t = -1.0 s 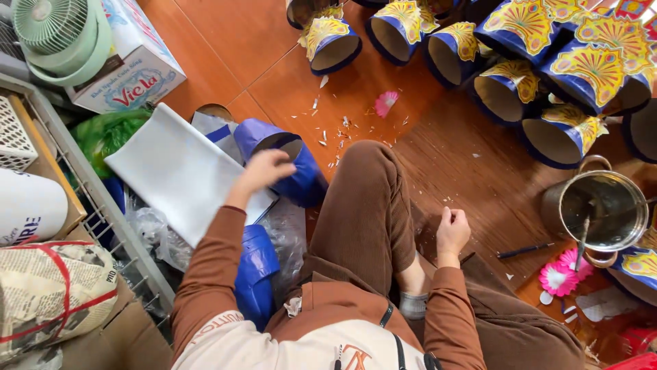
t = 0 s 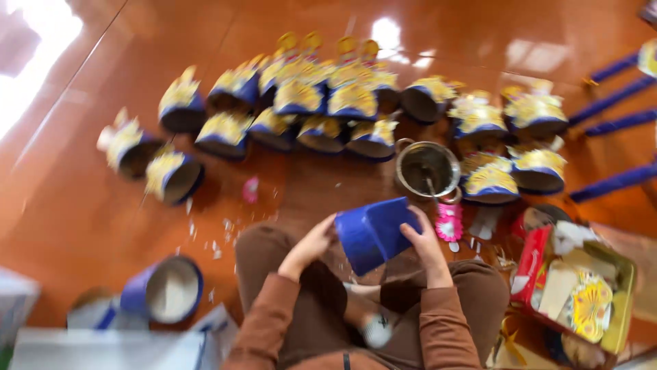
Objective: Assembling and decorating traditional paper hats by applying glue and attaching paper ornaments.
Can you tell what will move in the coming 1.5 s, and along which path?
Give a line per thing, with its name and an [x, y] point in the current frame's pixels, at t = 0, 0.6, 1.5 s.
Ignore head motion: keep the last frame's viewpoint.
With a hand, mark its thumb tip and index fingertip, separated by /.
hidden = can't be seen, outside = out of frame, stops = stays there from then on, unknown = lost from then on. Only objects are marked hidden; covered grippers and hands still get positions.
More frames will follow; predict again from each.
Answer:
plain blue paper hat: [376, 234] [367, 223] [362, 224]
glue spreading stick: [431, 189] [439, 186] [393, 221]
left hand: [341, 232]/[349, 211] [342, 240]/[341, 216] [334, 239]/[336, 216]
right hand: [399, 223]/[408, 204] [441, 197]/[443, 195] [409, 228]/[402, 226]

